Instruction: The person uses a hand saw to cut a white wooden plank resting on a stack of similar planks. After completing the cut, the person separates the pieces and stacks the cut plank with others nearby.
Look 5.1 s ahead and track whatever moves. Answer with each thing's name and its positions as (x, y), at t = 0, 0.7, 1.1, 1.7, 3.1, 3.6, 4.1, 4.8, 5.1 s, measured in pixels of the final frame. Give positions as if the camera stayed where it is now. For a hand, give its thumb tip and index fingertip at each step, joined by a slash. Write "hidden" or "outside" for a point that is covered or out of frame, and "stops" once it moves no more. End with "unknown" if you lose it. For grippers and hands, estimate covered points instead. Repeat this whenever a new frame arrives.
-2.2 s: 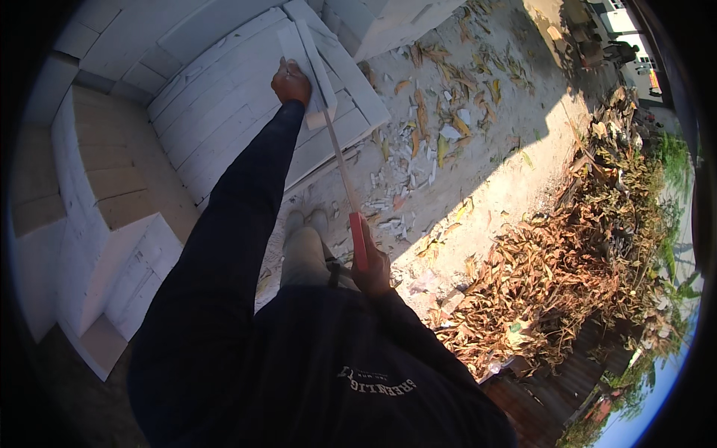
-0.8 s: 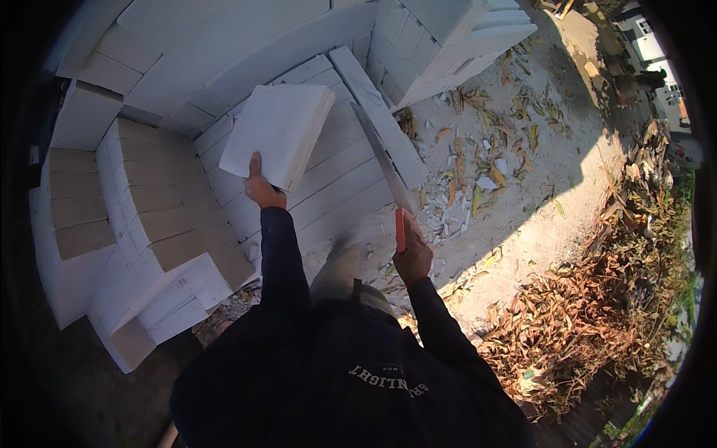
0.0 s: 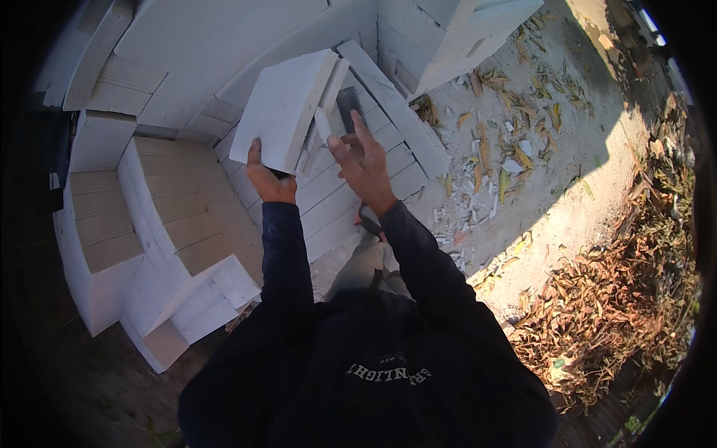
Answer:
hand saw with red handle: (356, 140) (356, 140) (356, 140) (356, 140) (419, 150) (408, 197) (380, 215) stops
short white grooved block: (289, 112) (452, 124) (508, 153) (500, 171) (351, 155) (344, 153) (350, 160) (354, 157) (355, 155)
left hand: (254, 140)/(265, 128) (392, 148)/(410, 139) (480, 162)/(486, 160) (458, 193)/(468, 186) (351, 194)/(359, 182) (330, 179)/(335, 179) (344, 168)/(348, 168) (347, 167)/(349, 165) (352, 168)/(355, 166)
right hand: (335, 145)/(348, 127) (442, 193)/(454, 164) (558, 194)/(561, 180) (513, 180)/(503, 167) (450, 215)/(451, 196) (445, 278)/(447, 276) (412, 284)/(413, 279) (403, 280)/(405, 274) (412, 277)/(412, 269)

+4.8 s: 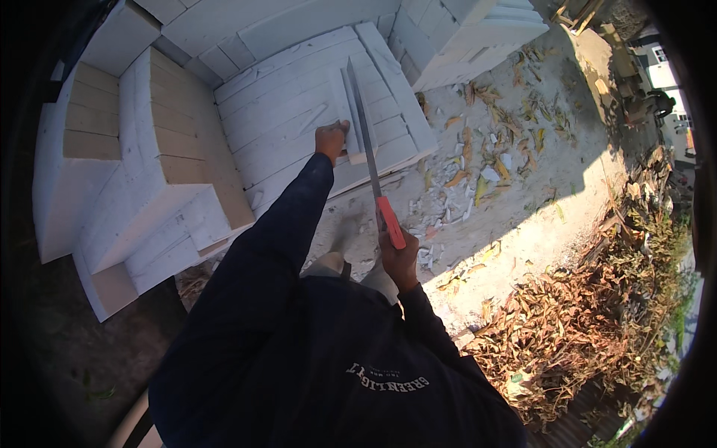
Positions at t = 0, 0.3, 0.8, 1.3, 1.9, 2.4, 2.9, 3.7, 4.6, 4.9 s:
hand saw with red handle: (371, 159) (373, 157) (431, 147) (468, 171) (440, 121) (356, 100) stops
short white grooved block: (354, 114) (355, 112) (357, 111) (342, 113) (291, 145) (316, 206) (405, 136) (518, 22) outside outside
left hand: (347, 120)/(347, 123) (351, 122)/(352, 125) (333, 130)/(340, 147) (332, 139)/(349, 137) (292, 147)/(244, 140) (288, 240)/(296, 227) (372, 147)/(379, 143) (500, 47)/(505, 50) (493, 20)/(498, 25) (485, 27)/(484, 37)
right hand: (387, 233)/(389, 227) (396, 230)/(397, 221) (430, 241)/(431, 252) (453, 236)/(454, 234) (451, 180)/(454, 155) (377, 156)/(372, 128) (436, 114)/(421, 124) (533, 16)/(533, 11) outside outside

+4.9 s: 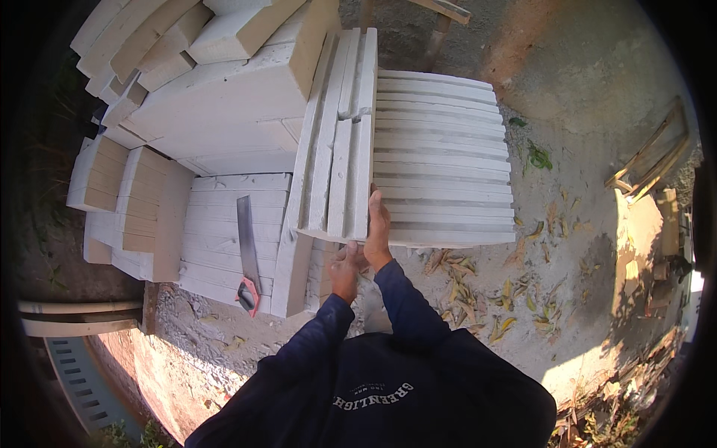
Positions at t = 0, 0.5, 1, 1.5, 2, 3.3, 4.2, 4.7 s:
short white grooved block: (351, 179) (359, 179) (362, 179) (362, 171) (359, 164) (351, 169) (340, 208) (340, 208)
left hand: (352, 243)/(362, 248) (339, 244)/(328, 246) (335, 244)/(293, 235) (339, 242)/(343, 238) (343, 239)/(326, 239) (345, 240)/(310, 223) (313, 307)/(315, 296) (326, 283)/(323, 249)
right hand: (377, 195)/(369, 188) (372, 197)/(364, 191) (349, 183)/(373, 173) (341, 185)/(362, 166) (345, 177)/(364, 159) (379, 118)/(368, 118) (403, 361)/(410, 362) (343, 392)/(342, 394)

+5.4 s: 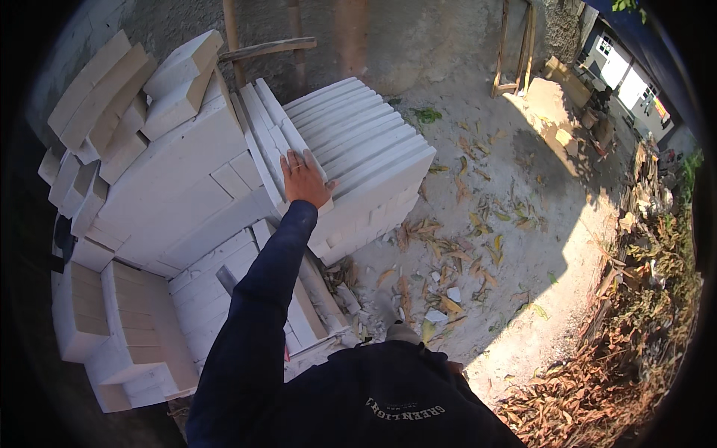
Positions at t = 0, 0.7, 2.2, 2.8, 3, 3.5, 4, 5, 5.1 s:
left hand: (332, 180)/(304, 151) (323, 182)/(302, 155) (319, 179)/(305, 157) (316, 173)/(305, 155) (320, 180)/(305, 157) (322, 182)/(303, 157) (327, 182)/(307, 156) (320, 156)/(291, 142) (322, 158)/(295, 143)
right hand: (439, 365)/(443, 365) (437, 337)/(432, 340) (431, 348)/(435, 350) (428, 343)/(428, 345) (432, 338)/(428, 342) (428, 345)/(428, 349) (432, 339)/(430, 344) (435, 343)/(428, 348) (439, 348)/(432, 353)

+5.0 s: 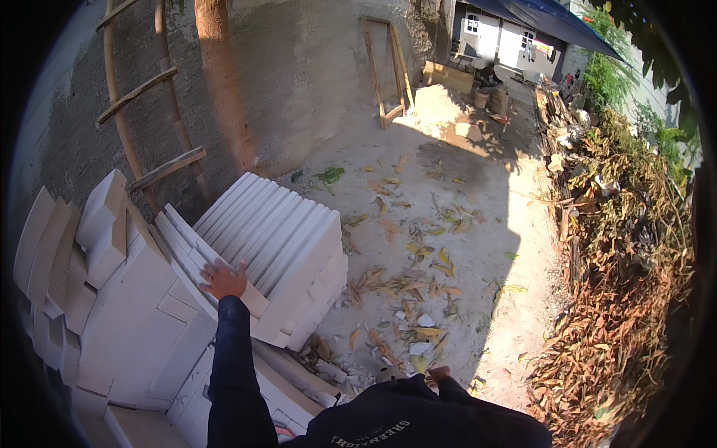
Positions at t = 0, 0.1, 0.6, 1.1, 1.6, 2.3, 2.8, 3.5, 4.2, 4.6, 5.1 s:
left hand: (236, 261)/(209, 258) (240, 261)/(213, 258) (231, 266)/(208, 259) (232, 266)/(209, 261) (278, 299)/(257, 286) outside outside outside outside outside outside
right hand: (429, 366)/(426, 373) (435, 368)/(432, 375) (425, 367)/(424, 371) (428, 375)/(427, 384) (425, 370)/(424, 374) (428, 387)/(433, 385) (395, 348)/(393, 354) (380, 390)/(383, 392) (363, 434)/(367, 437) (368, 439)/(372, 443) (371, 436)/(372, 440)

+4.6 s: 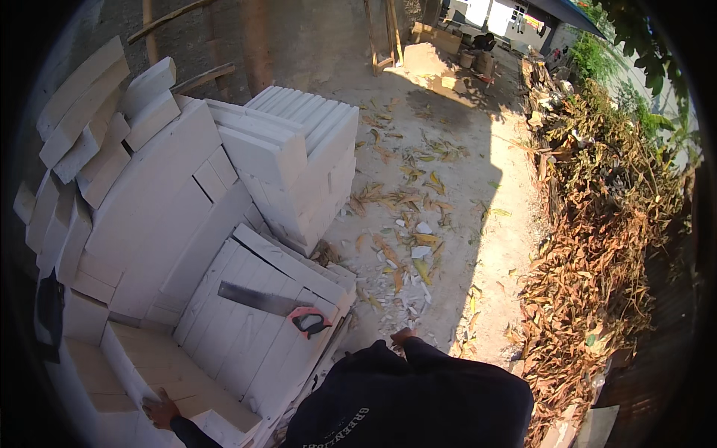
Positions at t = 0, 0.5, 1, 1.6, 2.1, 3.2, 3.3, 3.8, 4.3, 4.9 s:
right hand: (388, 334)/(391, 341) (390, 334)/(390, 339) (396, 327)/(395, 333) (399, 324)/(398, 328) (402, 321)/(401, 326) (329, 281)/(329, 278) (309, 289)/(307, 283) (159, 386)/(157, 370) (104, 404)/(108, 389) (103, 397)/(119, 394)

